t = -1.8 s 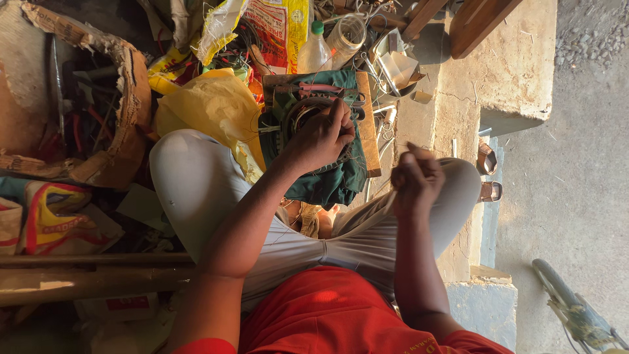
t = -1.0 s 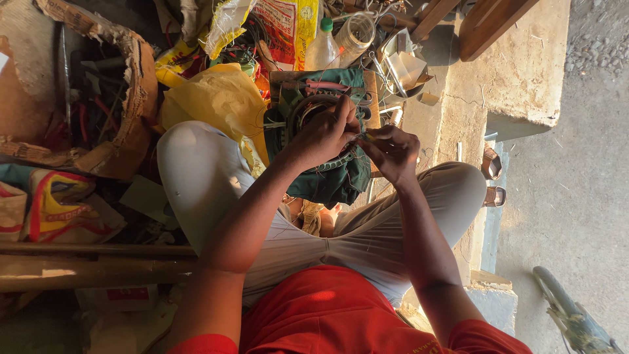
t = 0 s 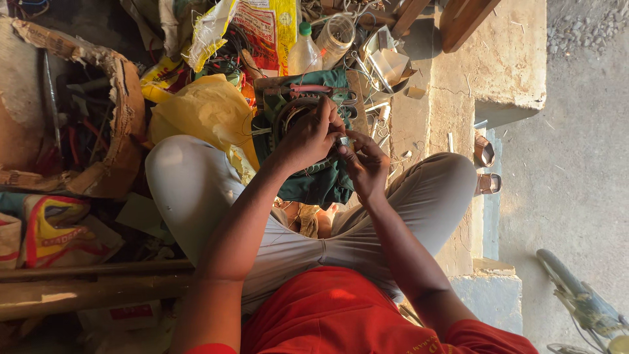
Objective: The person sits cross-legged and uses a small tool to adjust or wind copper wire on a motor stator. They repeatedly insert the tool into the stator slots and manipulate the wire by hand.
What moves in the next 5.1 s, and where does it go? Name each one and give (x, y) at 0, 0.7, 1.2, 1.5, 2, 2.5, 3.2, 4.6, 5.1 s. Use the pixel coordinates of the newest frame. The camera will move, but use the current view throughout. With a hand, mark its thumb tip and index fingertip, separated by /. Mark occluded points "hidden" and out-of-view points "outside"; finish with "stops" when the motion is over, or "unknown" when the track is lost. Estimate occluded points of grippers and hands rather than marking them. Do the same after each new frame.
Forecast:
yellow hacksaw blade: (348, 148) (347, 157) (348, 156) (348, 158) (383, 133) (373, 137) hidden (466, 135) (387, 135)
right hand: (341, 151)/(347, 135) (343, 162)/(349, 140) (346, 148)/(347, 136) (351, 148)/(350, 139) (371, 141)/(377, 120) (370, 141)/(375, 133) (482, 132)/(498, 100) (448, 166)/(456, 150) (343, 147)/(350, 134)

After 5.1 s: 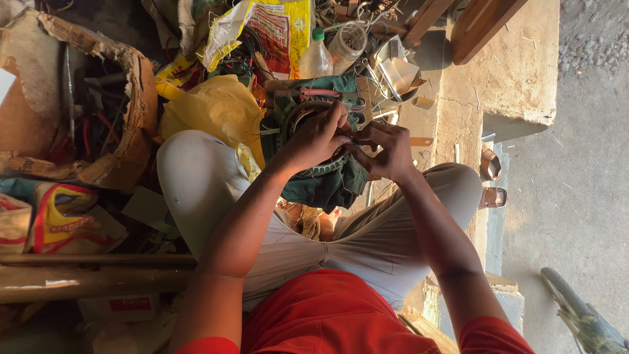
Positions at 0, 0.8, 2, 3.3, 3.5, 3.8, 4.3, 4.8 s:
yellow hacksaw blade: (393, 141) hidden (452, 151) (353, 193) (352, 195) (362, 199) (449, 206) (364, 134)
right hand: (349, 150)/(357, 138) (480, 168)/(487, 176) (386, 180)/(391, 180) (356, 145)/(353, 141) (358, 147)/(355, 141) (366, 147)/(362, 142) (487, 160)/(503, 138) (358, 145)/(362, 132)

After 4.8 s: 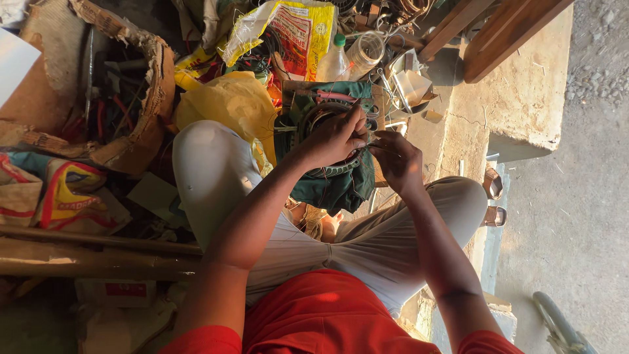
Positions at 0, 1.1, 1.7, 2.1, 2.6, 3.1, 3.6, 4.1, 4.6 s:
yellow hacksaw blade: (378, 141) (444, 164) (374, 143) (423, 189) (363, 190) (463, 192) (378, 162) (397, 147) (374, 147)
right hand: (372, 151)/(377, 139) (421, 163)/(434, 162) (365, 150)/(371, 139) (419, 183)/(425, 182) (370, 156)/(373, 147) (505, 151)/(516, 139) (371, 162)/(376, 150) (388, 144)/(392, 144) (365, 152)/(367, 147)

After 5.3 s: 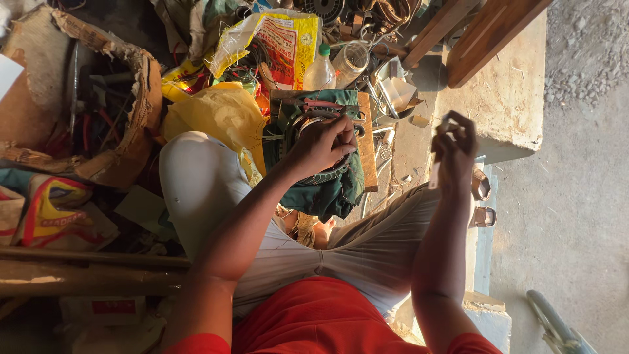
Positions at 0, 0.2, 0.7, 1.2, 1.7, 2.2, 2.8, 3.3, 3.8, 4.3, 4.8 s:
yellow hacksaw blade: (438, 157) (418, 162) (404, 131) (368, 109) (365, 114) (362, 115) (424, 117) (355, 124) (354, 128) (450, 131) (378, 124)
left hand: (355, 147)/(344, 136) (330, 111)/(313, 103) (338, 121)/(337, 112) (369, 111)/(362, 96) (354, 111)/(350, 91) (341, 126)/(341, 118) stops
right hand: (440, 132)/(447, 116) (415, 137)/(421, 120) (393, 139)/(398, 124) (352, 122)/(358, 105) (354, 123)/(361, 109) (351, 128)/(361, 111) (410, 118)/(419, 116) (350, 132)/(352, 124) (346, 132)/(348, 125) (454, 116)/(455, 110) (344, 129)/(351, 115)

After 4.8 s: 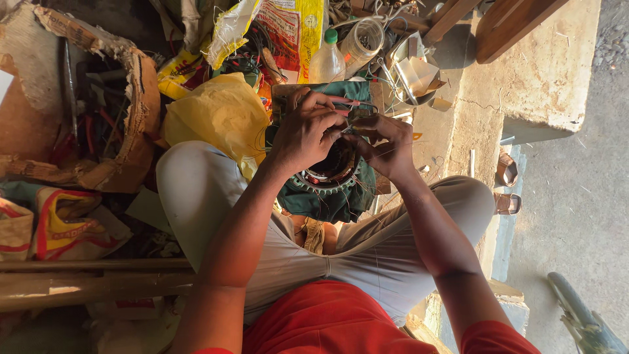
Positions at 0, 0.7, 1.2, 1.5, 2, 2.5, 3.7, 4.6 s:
yellow hacksaw blade: (385, 132) (370, 129) (364, 126) (376, 130) (375, 132) (374, 133) (437, 119) (422, 144)
right hand: (346, 137)/(354, 122) (363, 143)/(367, 115) (354, 137)/(357, 116) (345, 139)/(344, 126) (455, 120)/(467, 111) (368, 147)/(367, 131) (423, 115)/(431, 106) (402, 144)/(413, 136)

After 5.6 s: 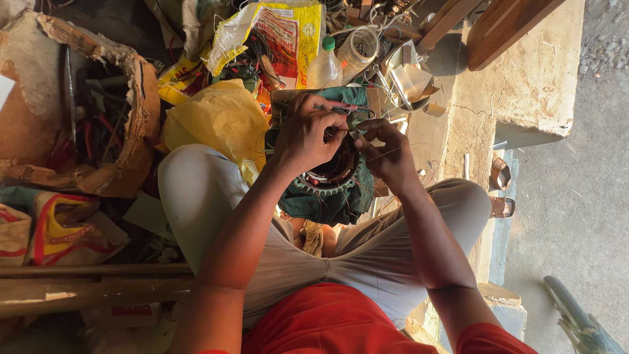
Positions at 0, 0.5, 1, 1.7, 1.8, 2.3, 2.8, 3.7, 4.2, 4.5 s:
yellow hacksaw blade: (362, 133) (368, 137) (437, 113) (404, 130) (397, 130) (357, 133) (360, 132) (363, 129) (419, 112) (358, 124)
right hand: (357, 144)/(360, 130) (359, 140)/(356, 133) (435, 117)/(442, 100) (394, 137)/(403, 130) (466, 118)/(480, 109) (356, 147)/(361, 127) (427, 116)/(426, 103) (361, 131)/(354, 129) (415, 114)/(420, 106) (351, 135)/(357, 118)

